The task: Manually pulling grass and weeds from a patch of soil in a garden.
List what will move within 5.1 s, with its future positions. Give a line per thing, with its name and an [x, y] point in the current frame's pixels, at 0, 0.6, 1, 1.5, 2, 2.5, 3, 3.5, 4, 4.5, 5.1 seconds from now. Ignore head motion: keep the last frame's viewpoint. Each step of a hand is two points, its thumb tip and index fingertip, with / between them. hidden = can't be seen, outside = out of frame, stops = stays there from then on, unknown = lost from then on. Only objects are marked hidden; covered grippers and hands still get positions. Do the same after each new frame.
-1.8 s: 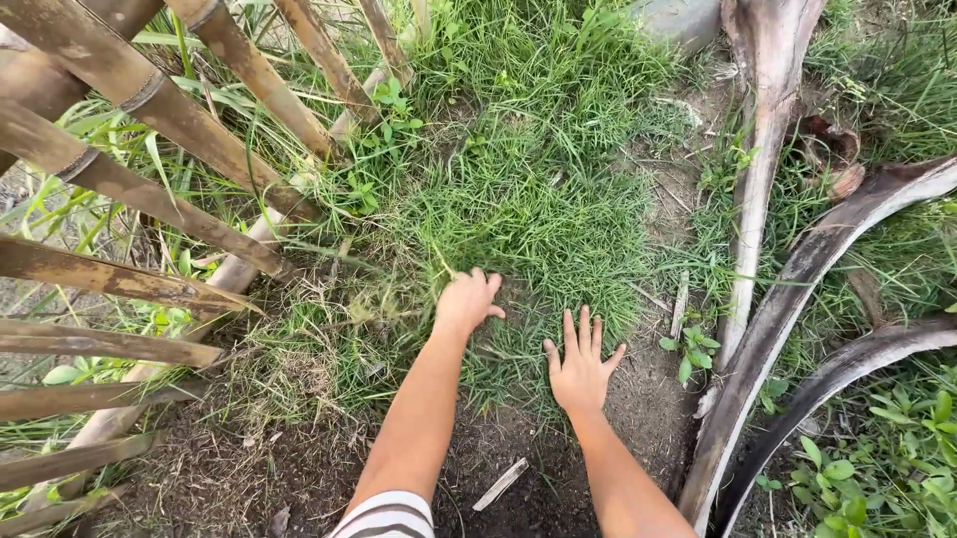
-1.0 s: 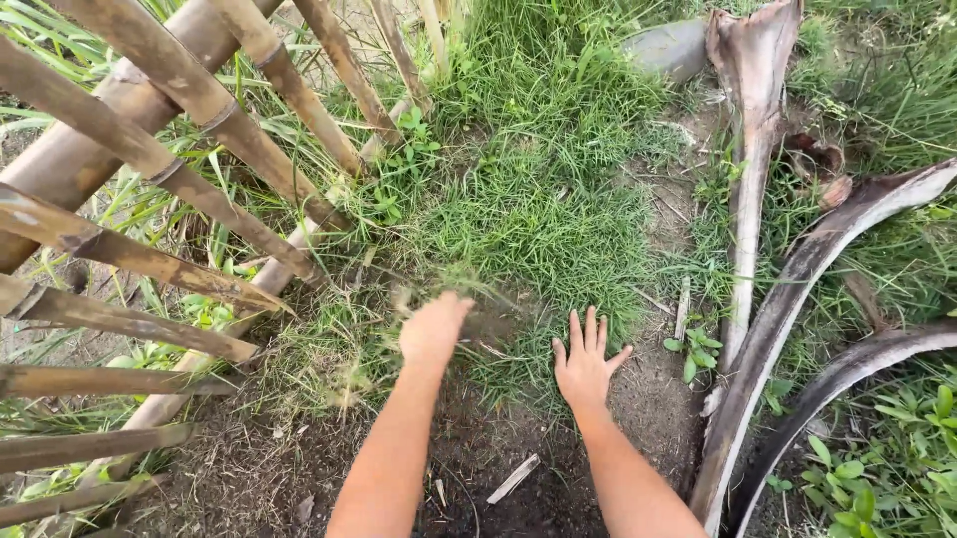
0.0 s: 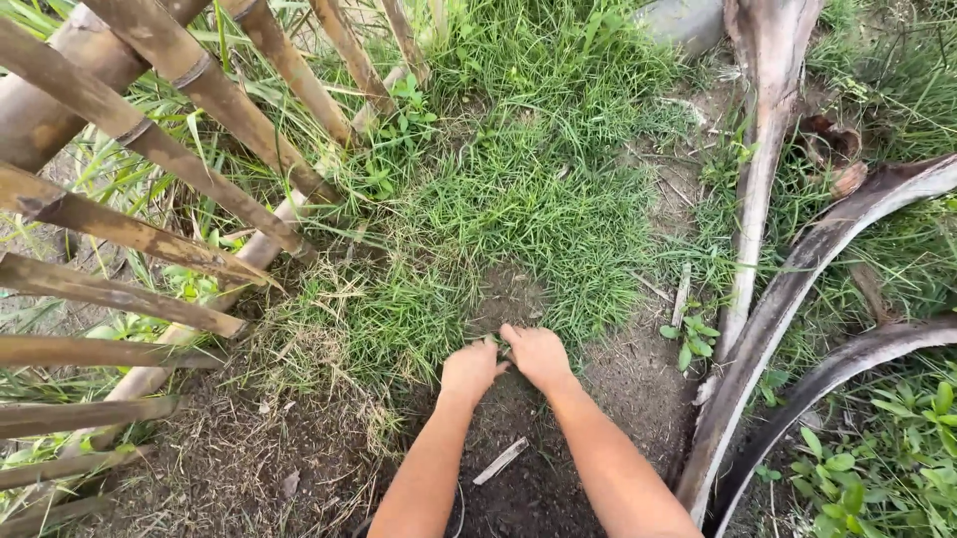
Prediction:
grass tuft with yellowish leaf: [493, 345] [497, 345] [500, 356] [480, 281] hidden hidden hidden hidden hidden hidden hidden
small tuft of grass: hidden hidden hidden [519, 315] [564, 275] [563, 271] [494, 320] hidden hidden hidden hidden
left hand: [506, 368]/[485, 349] [496, 364]/[488, 361] [497, 350]/[485, 353] [463, 268]/[474, 289] [512, 351]/[479, 335] [494, 349]/[486, 352] [463, 293]/[463, 295] [437, 294]/[415, 277] [453, 317]/[430, 298] [485, 344]/[471, 337] [488, 341]/[477, 347]
right hand: [508, 350]/[511, 337] [501, 353]/[503, 332] [512, 368]/[507, 325] [521, 320]/[523, 317] [561, 282]/[549, 286] [551, 271]/[551, 290] [501, 348]/[504, 321] [475, 368]/[472, 343] [474, 369]/[470, 358] [504, 291]/[502, 295] [496, 321]/[513, 337]

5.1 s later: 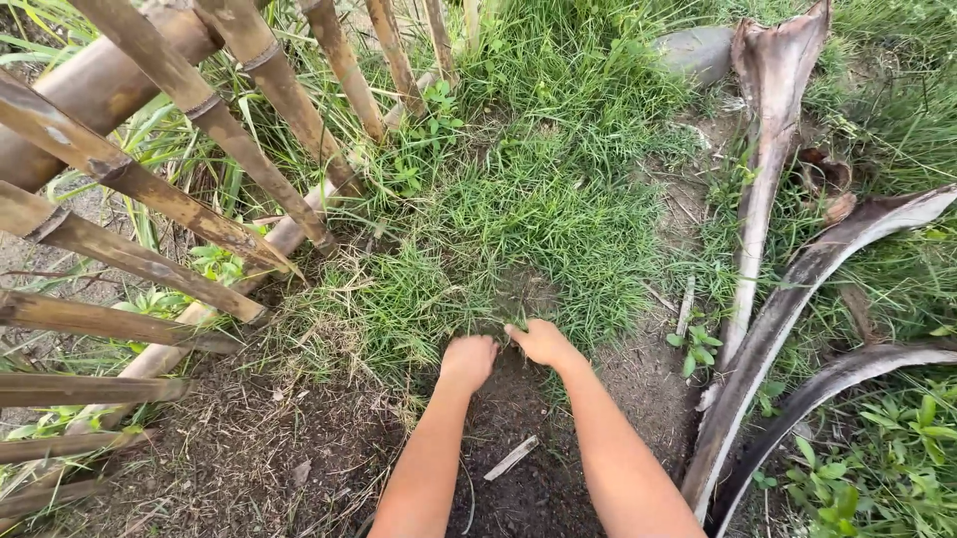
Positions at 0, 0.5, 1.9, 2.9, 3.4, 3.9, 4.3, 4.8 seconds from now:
handful of grass: [496, 329] [457, 273] hidden hidden hidden hidden hidden hidden
left hand: [497, 345]/[485, 351] [444, 285]/[443, 298] [568, 365]/[564, 359] [539, 382]/[512, 344] stops
right hand: [506, 326]/[521, 343] [465, 290]/[469, 280] [603, 338]/[612, 328] [547, 354]/[590, 329] [536, 345]/[568, 313] [536, 331]/[558, 314] [544, 341]/[556, 314] [549, 339]/[559, 334]

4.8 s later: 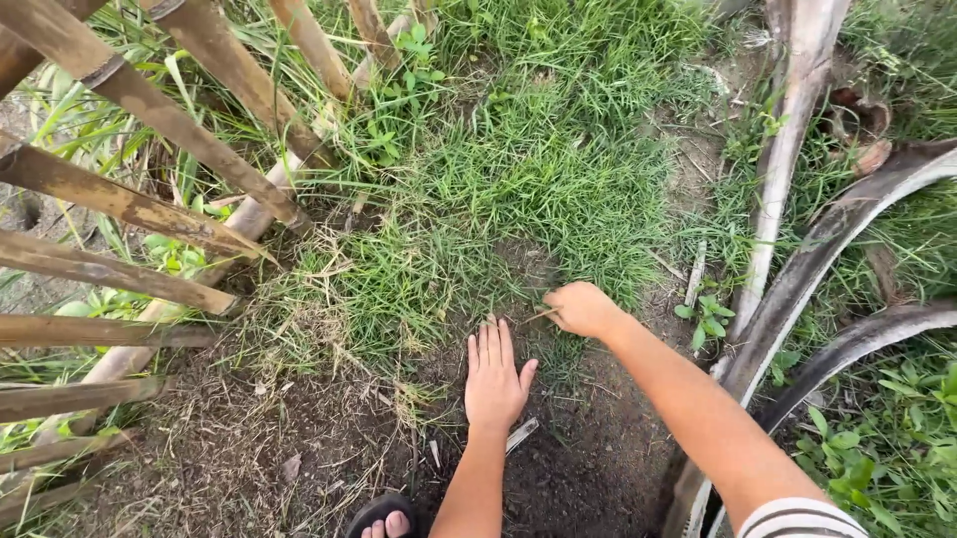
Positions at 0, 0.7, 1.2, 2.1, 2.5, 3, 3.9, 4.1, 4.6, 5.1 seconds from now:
grass tuft with soil: hidden hidden hidden [530, 268] [535, 276] [557, 296] [564, 325] hidden hidden hidden
left hand: [536, 359]/[499, 321] [536, 361]/[499, 322] [536, 362]/[501, 323] [521, 285]/[523, 272] [518, 289]/[516, 278] [551, 299]/[544, 304] [564, 337]/[552, 341] [561, 322]/[550, 330] [569, 322]/[545, 283] [569, 322]/[545, 287]
right hand: [545, 316]/[556, 311] [574, 295]/[584, 283] [543, 314]/[533, 295] [537, 286]/[541, 265] [541, 281]/[540, 269] [556, 296]/[558, 289] [576, 329]/[601, 307] [577, 310]/[634, 312] [583, 271]/[624, 272] [589, 269]/[615, 259]

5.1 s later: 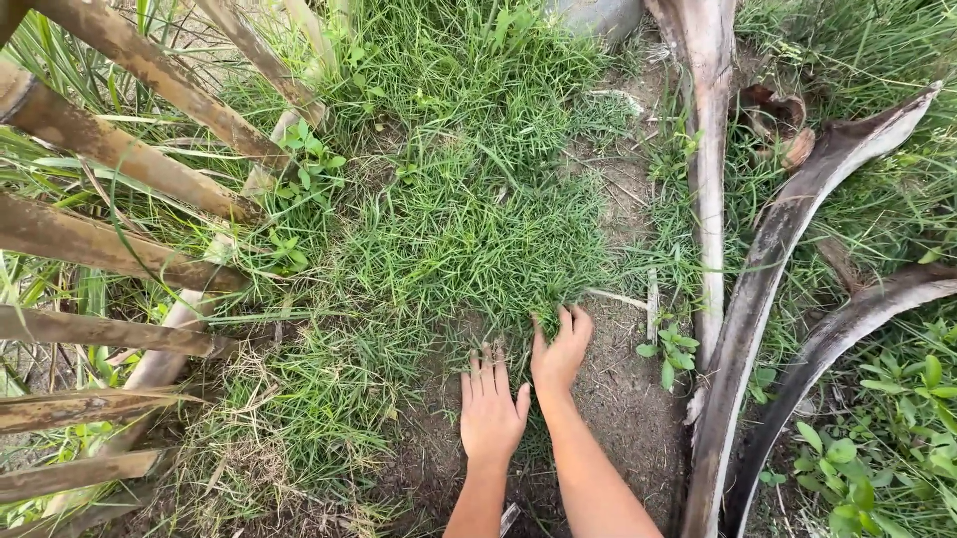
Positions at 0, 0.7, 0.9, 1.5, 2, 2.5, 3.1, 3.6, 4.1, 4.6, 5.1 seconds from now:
pale flat wood stick: [508, 519] [508, 519] [508, 519] [508, 519] [508, 519] [508, 519] [508, 519] outside outside stops
left hand: [526, 384]/[494, 350] [527, 383]/[497, 347] [530, 379]/[501, 347] [536, 375]/[508, 337] [538, 377]/[507, 344] [536, 376]/[504, 340] [555, 431]/[478, 409] [567, 407]/[525, 396] [559, 400]/[530, 416] [541, 394]/[534, 406] [527, 380]/[525, 398]
right hand: [536, 321]/[560, 305] [519, 337]/[546, 303] [547, 359]/[579, 320] [576, 319]/[585, 321] [579, 325]/[584, 328] [579, 326]/[580, 325] [548, 314]/[566, 301] [572, 333]/[587, 306] [565, 335]/[581, 309] stops

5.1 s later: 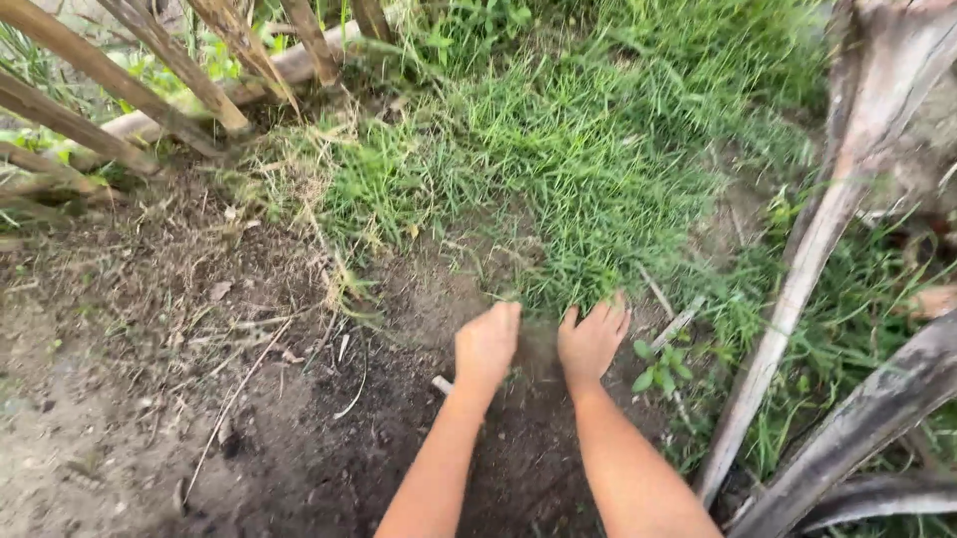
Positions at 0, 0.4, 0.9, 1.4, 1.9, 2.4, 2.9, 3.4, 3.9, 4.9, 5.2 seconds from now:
small bunch of grass blades: [516, 303] [448, 165] hidden hidden hidden hidden hidden hidden hidden hidden hidden
grass tuft with roots: hidden hidden hidden hidden hidden hidden [566, 274] [552, 268] [546, 255] [444, 163] hidden
left hand: [515, 310]/[503, 322] [492, 203]/[444, 170] [550, 308]/[511, 284] [530, 305]/[524, 303] [518, 253]/[515, 268] [555, 309]/[534, 251] [553, 283]/[549, 257] [545, 285]/[545, 262] [552, 256]/[550, 272] [498, 225]/[466, 179] [571, 290]/[562, 259]

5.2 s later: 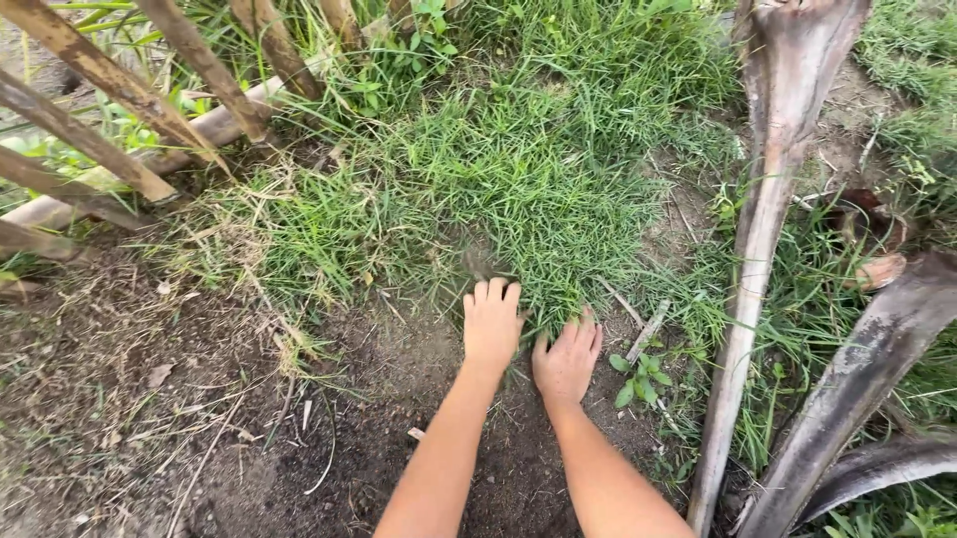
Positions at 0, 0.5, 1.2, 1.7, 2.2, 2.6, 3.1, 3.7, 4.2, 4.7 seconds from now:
handful of grass: hidden hidden hidden hidden hidden [514, 316] [506, 305] [508, 310] [399, 272] hidden
left hand: [530, 316]/[516, 287] [515, 302]/[511, 294] [506, 330]/[496, 330] [454, 307]/[457, 274] [516, 347]/[503, 306] [511, 330]/[510, 312] [514, 331]/[501, 312] [513, 317]/[503, 316] [379, 288]/[359, 252] [515, 366]/[469, 354]

